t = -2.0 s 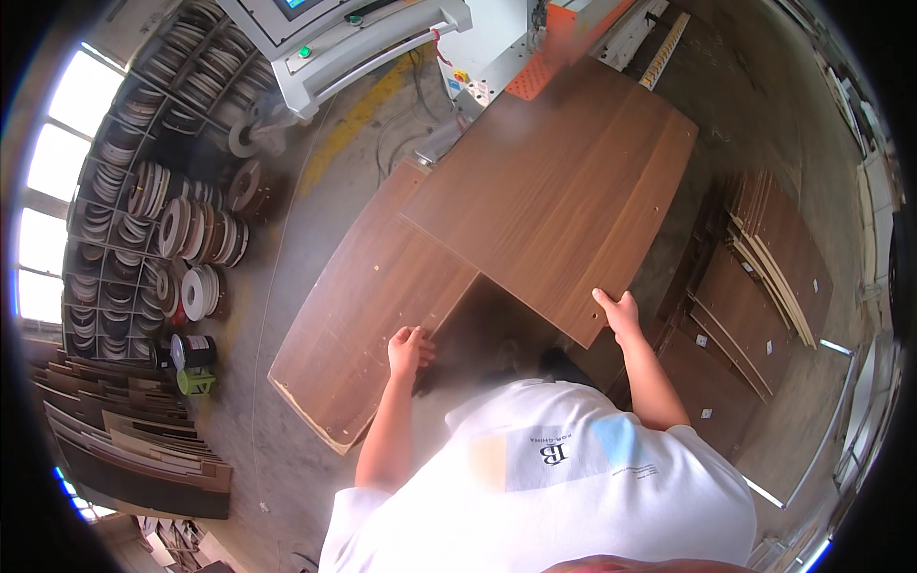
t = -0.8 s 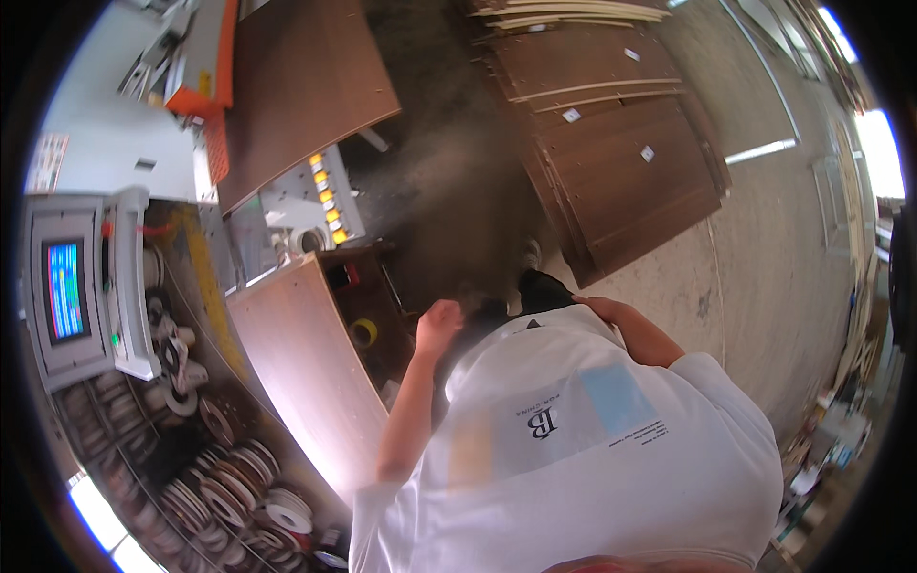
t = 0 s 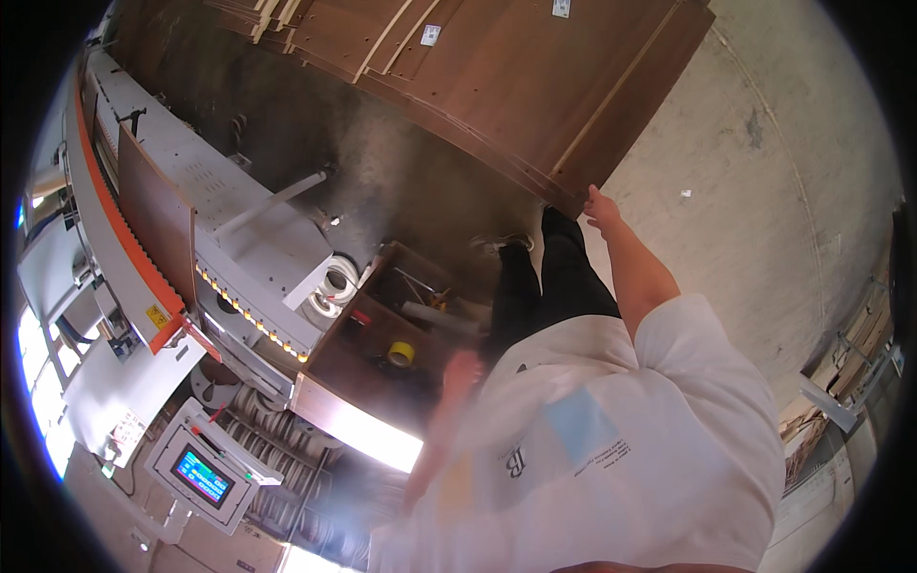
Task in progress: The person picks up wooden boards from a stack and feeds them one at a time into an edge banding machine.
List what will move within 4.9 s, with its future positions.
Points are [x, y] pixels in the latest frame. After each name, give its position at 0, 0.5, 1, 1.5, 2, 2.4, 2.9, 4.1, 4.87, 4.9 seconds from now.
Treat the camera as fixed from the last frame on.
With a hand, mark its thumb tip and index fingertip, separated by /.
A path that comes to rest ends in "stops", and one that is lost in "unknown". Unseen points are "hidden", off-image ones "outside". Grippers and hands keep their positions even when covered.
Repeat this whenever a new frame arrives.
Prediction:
wide grooved brown board with label: [552, 79] [563, 50] [606, 83] [691, 262] [472, 403] [285, 470] [289, 512] [240, 510] [217, 523] [217, 523]
left hand: [469, 354]/[476, 355] [496, 332]/[502, 332] [481, 271]/[484, 267] [505, 237]/[507, 223] [489, 281]/[490, 266] [462, 352]/[454, 330] [432, 400]/[428, 380] [404, 412]/[411, 407] stops
right hand: [588, 185]/[585, 199] [590, 167]/[579, 183] [642, 220]/[627, 235] [703, 267]/[683, 271] [702, 204]/[692, 209] [590, 157]/[591, 171] [446, 205]/[468, 206] [379, 304]/[380, 277] [318, 234]/[335, 217] [326, 229]/[343, 213]

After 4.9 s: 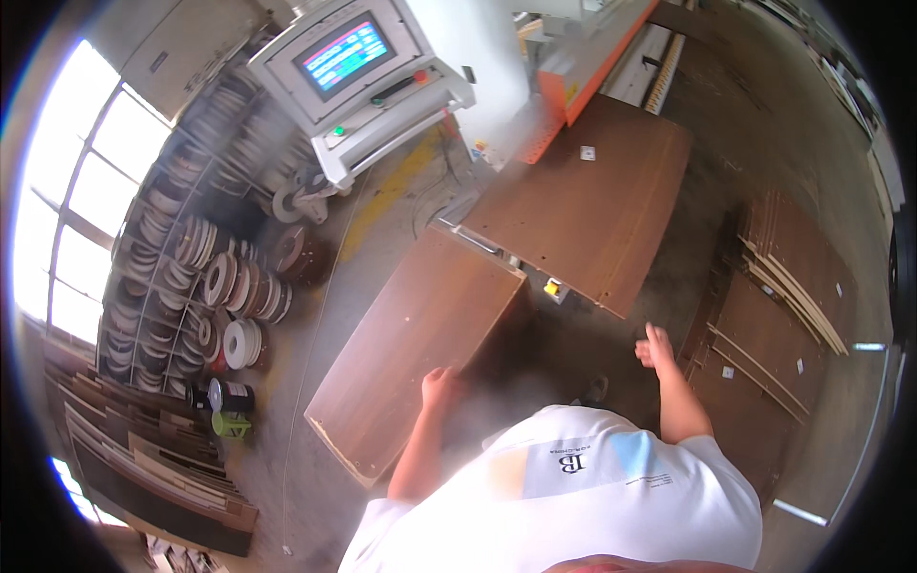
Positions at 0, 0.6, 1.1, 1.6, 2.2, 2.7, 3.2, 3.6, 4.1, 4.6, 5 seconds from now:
wide plain brown board: [741, 427] [741, 427] [741, 427] [741, 427] [719, 458] [722, 474] [713, 509] [705, 500] [686, 398] [593, 342] [562, 305]
left hand: [452, 368]/[456, 374] [544, 423]/[547, 419] [516, 400]/[517, 398] [547, 436]/[547, 437] [499, 452]/[496, 454] [554, 453]/[552, 452] [623, 451]/[624, 449] [646, 466]/[648, 460] [567, 453]/[575, 444] [501, 435]/[509, 425] [492, 396]/[501, 398]
right hand: [649, 322]/[647, 329] [628, 471]/[623, 479] [615, 502]/[599, 505] [620, 503]/[609, 502] [646, 494]/[631, 488] [627, 520]/[610, 508] outside/[578, 565] [627, 568]/[619, 560] [688, 502]/[677, 491] [670, 429]/[658, 430] [615, 415]/[620, 408]

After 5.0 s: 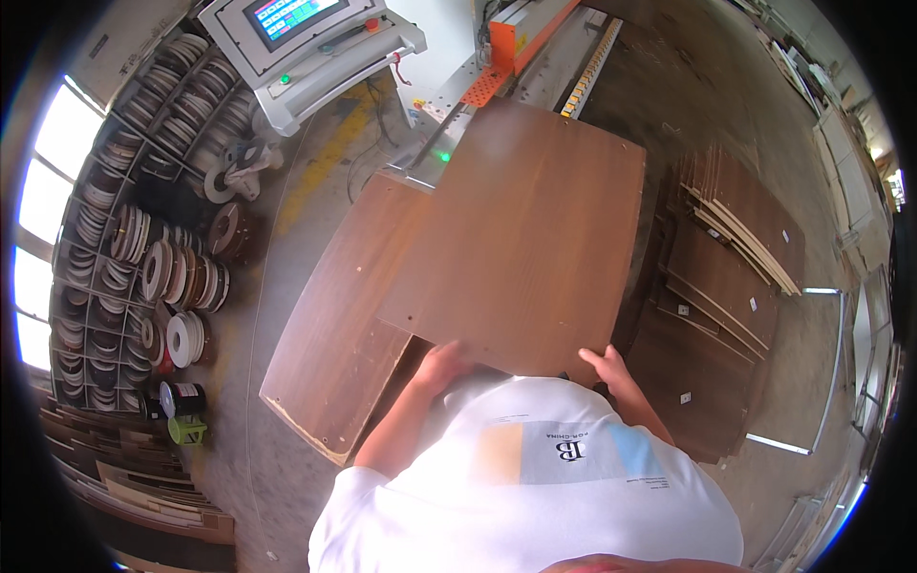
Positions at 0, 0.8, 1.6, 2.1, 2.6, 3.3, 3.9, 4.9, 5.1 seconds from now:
wide plain brown board: [523, 236] [499, 211] [527, 175] [616, 27] stops
medium brown board with label: [688, 401] [688, 401] [688, 401] [688, 401] [688, 401] [688, 401] [633, 415] [642, 380] [623, 363]
left hand: [456, 343]/[465, 345] [414, 324]/[417, 330] [414, 321]/[417, 328] [432, 330]/[430, 333] [476, 354]/[474, 354] [512, 378]/[512, 380] [502, 385]/[499, 388] [584, 366]/[571, 364] [571, 345]/[561, 339]
right hand: [585, 349]/[588, 344] [538, 333]/[544, 327] [572, 260]/[574, 259] [599, 324]/[598, 332] [578, 429]/[565, 432] [584, 418]/[569, 430] [601, 420]/[586, 424] [622, 424]/[607, 418] [616, 426]/[602, 423]

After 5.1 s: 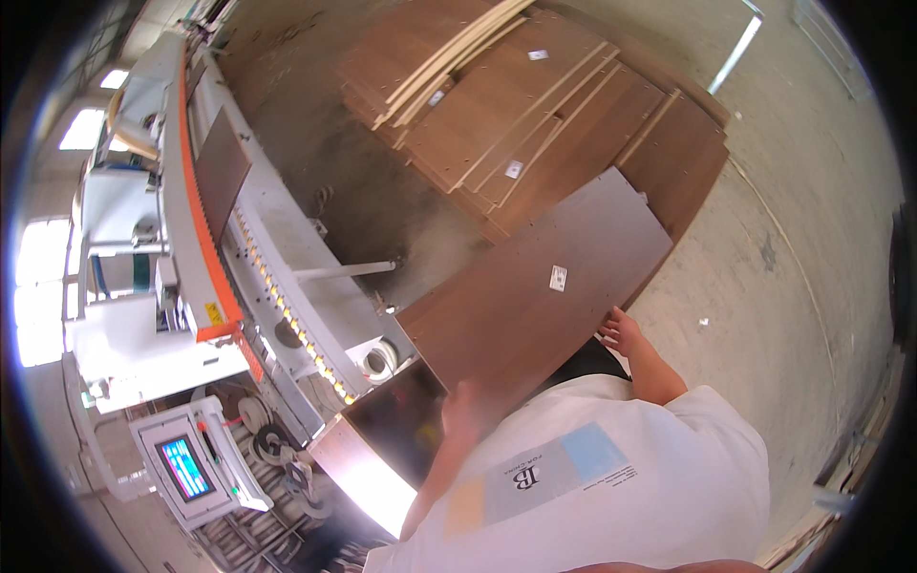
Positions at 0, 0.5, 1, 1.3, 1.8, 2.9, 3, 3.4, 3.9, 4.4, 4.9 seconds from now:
medium brown board with label: [533, 298] [499, 332] [430, 354] [398, 392] [372, 409] [339, 369] [220, 218] stops
narrow grooved brown board with label: [681, 160] [681, 160] [681, 160] [681, 160] [681, 160] [681, 160] [681, 160] [681, 160] [681, 160] [681, 160] [629, 235]
left hand: [470, 384]/[467, 381] [435, 431]/[444, 432] [448, 485]/[453, 473] [457, 496]/[460, 484] [457, 495]/[473, 483] [406, 448]/[412, 443] [401, 438]/[411, 434] [423, 419]/[431, 413] [471, 411]/[475, 409] [488, 387]/[492, 390] [555, 275]/[545, 262]
right hand: [614, 307]/[607, 313] [583, 304]/[582, 312] [455, 317]/[465, 319] [391, 357]/[403, 351] [355, 374]/[358, 354] [307, 332]/[307, 314] [313, 327]/[314, 311] [524, 296]/[537, 294] [594, 364]/[604, 368] [612, 390]/[622, 396] [620, 370]/[621, 374]

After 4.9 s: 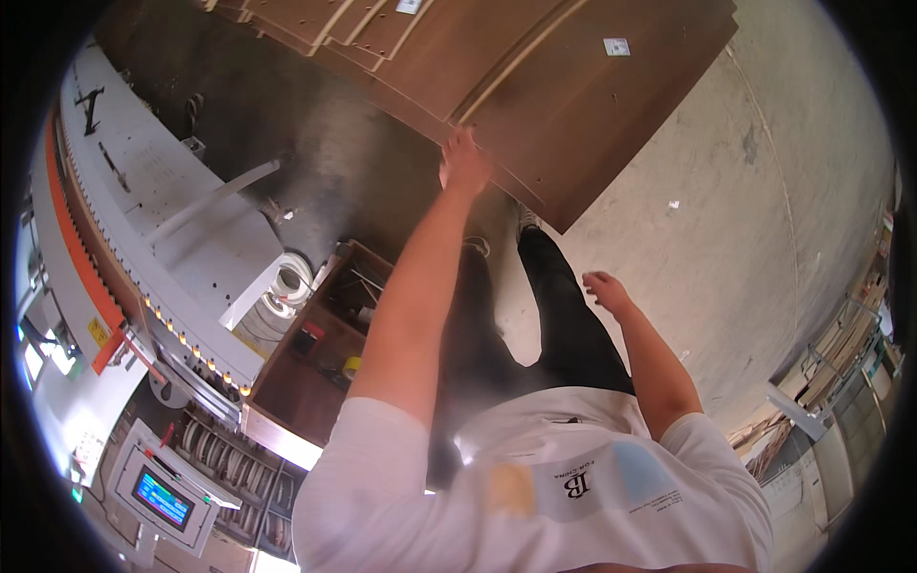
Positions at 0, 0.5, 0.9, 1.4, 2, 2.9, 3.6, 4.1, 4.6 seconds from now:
narrow grooved brown board with label: [587, 93] [638, 92] [692, 100] [679, 249] [411, 434] [280, 452] [255, 453] [237, 436] [230, 382]
left hand: [488, 151]/[471, 132] [506, 172]/[496, 157] [550, 242]/[545, 240] [460, 304]/[455, 298] [361, 432]/[374, 425] [405, 467]/[411, 468] [437, 453]/[438, 453] [413, 459]/[418, 456] [356, 449]/[357, 440]
right hand: [585, 277]/[584, 278] [615, 200]/[598, 211] [625, 216]/[601, 232] [615, 221]/[586, 232] [562, 205]/[556, 211] [257, 328]/[275, 319] [217, 360]/[222, 337] [196, 356]/[204, 338] [161, 324]/[167, 311]

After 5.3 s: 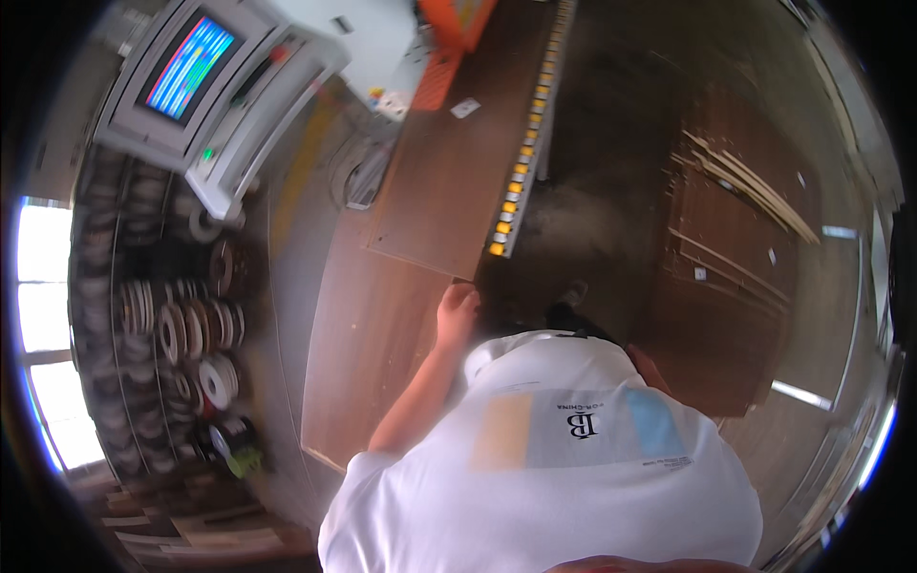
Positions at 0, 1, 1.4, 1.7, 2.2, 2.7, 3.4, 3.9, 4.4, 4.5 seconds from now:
narrow drilled brown board with label: [738, 236] [738, 236] [738, 236] [727, 235] [741, 234] [673, 237] [574, 227] [444, 232] [429, 227] [429, 226]
left hand: [477, 295]/[476, 290] [632, 253]/[632, 257] [646, 230]/[645, 232] [666, 224]/[660, 223] [668, 237]/[664, 238] [572, 240]/[567, 243] [435, 303]/[446, 307] [402, 378]/[398, 381] [440, 389]/[406, 382] [440, 388]/[406, 381]
right hand: [623, 353]/[619, 356] [624, 370]/[617, 370] [634, 360]/[624, 364] [628, 365]/[619, 368] [645, 355]/[639, 357] [681, 294]/[671, 298] [646, 256]/[639, 260] [526, 197]/[522, 201] [502, 198]/[496, 193] [501, 197]/[495, 192]

